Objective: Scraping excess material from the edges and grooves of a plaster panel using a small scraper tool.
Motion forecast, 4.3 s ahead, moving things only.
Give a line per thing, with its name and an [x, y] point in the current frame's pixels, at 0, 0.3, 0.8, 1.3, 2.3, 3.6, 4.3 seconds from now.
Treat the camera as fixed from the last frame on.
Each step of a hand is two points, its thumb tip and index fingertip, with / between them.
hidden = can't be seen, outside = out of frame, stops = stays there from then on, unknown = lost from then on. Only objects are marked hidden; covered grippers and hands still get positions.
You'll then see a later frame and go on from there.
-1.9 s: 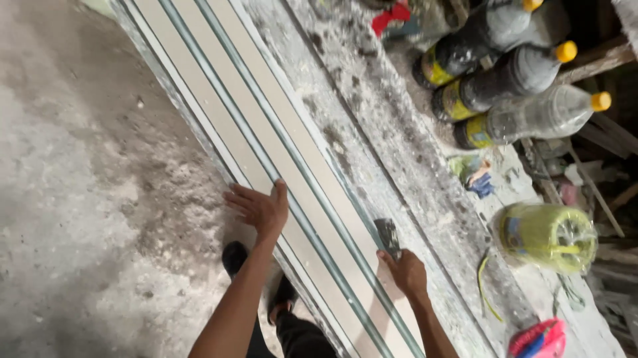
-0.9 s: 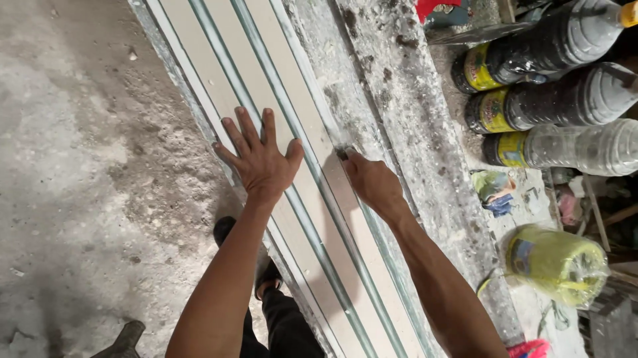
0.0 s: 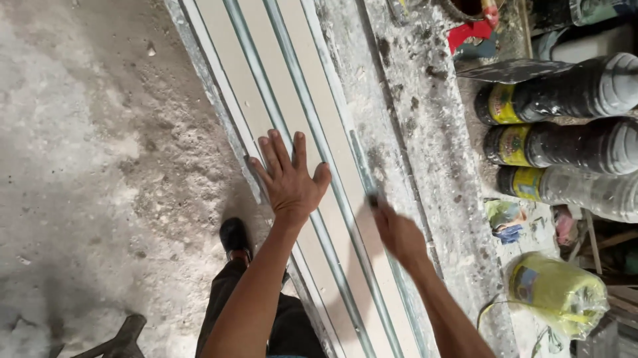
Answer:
small metal scraper: [375, 203] [360, 140] [348, 96] [344, 80] [347, 88] outside [340, 73]
left hand: [324, 165]/[297, 132] [328, 162]/[299, 129] [330, 163]/[303, 130] [334, 167]/[306, 133] [334, 173]/[309, 138] [314, 26]/outside outside
right hand: [377, 211]/[378, 202] [367, 157]/[367, 157] [354, 117]/[355, 122] [352, 104]/[354, 105] [349, 102]/[353, 101] [340, 26]/[344, 35] [338, 73]/[346, 61]

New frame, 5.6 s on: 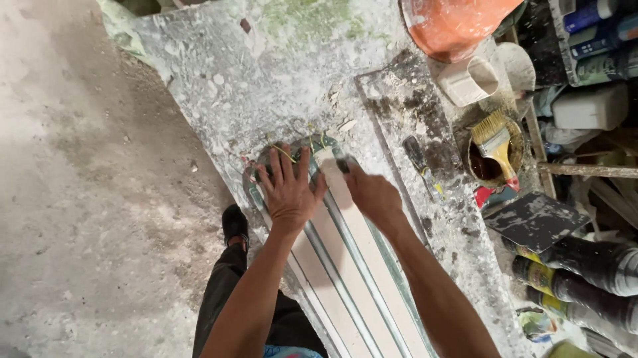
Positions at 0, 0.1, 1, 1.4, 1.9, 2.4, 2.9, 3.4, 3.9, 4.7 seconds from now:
small metal scraper: [344, 165] [341, 167] [334, 147] [357, 196] [389, 249] [383, 242] [311, 141] [333, 157] [338, 169] [338, 171]
left hand: [319, 175]/[303, 148] [318, 176]/[301, 149] [321, 177]/[303, 150] [319, 176]/[303, 151] [317, 173]/[301, 148] [307, 169]/[290, 145] [311, 177]/[288, 154] [308, 181]/[285, 157] [309, 179]/[288, 157] [312, 183]/[291, 160]
right hand: [347, 181]/[349, 173] [347, 184]/[349, 171] [341, 164]/[343, 159] [365, 206]/[365, 195] [387, 248]/[381, 240] [387, 250]/[382, 238] [320, 145]/[319, 138] [338, 174]/[341, 165] [338, 186]/[344, 170] [340, 184]/[345, 167]

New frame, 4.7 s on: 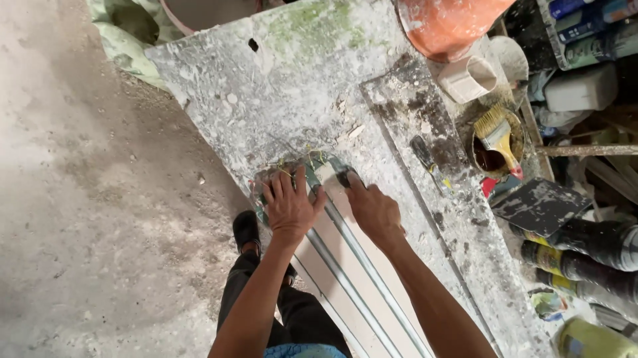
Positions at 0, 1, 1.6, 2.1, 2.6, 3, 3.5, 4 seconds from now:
small metal scraper: [345, 178] [443, 291] [377, 177] [368, 149] [371, 197] [393, 219] [391, 201] [358, 97]
right hand: [347, 191]/[352, 173] [442, 313]/[448, 297] [379, 194]/[380, 186] [374, 168]/[369, 159] [379, 212]/[381, 205] [393, 225]/[392, 216] [393, 209]/[392, 202] [364, 115]/[368, 121]

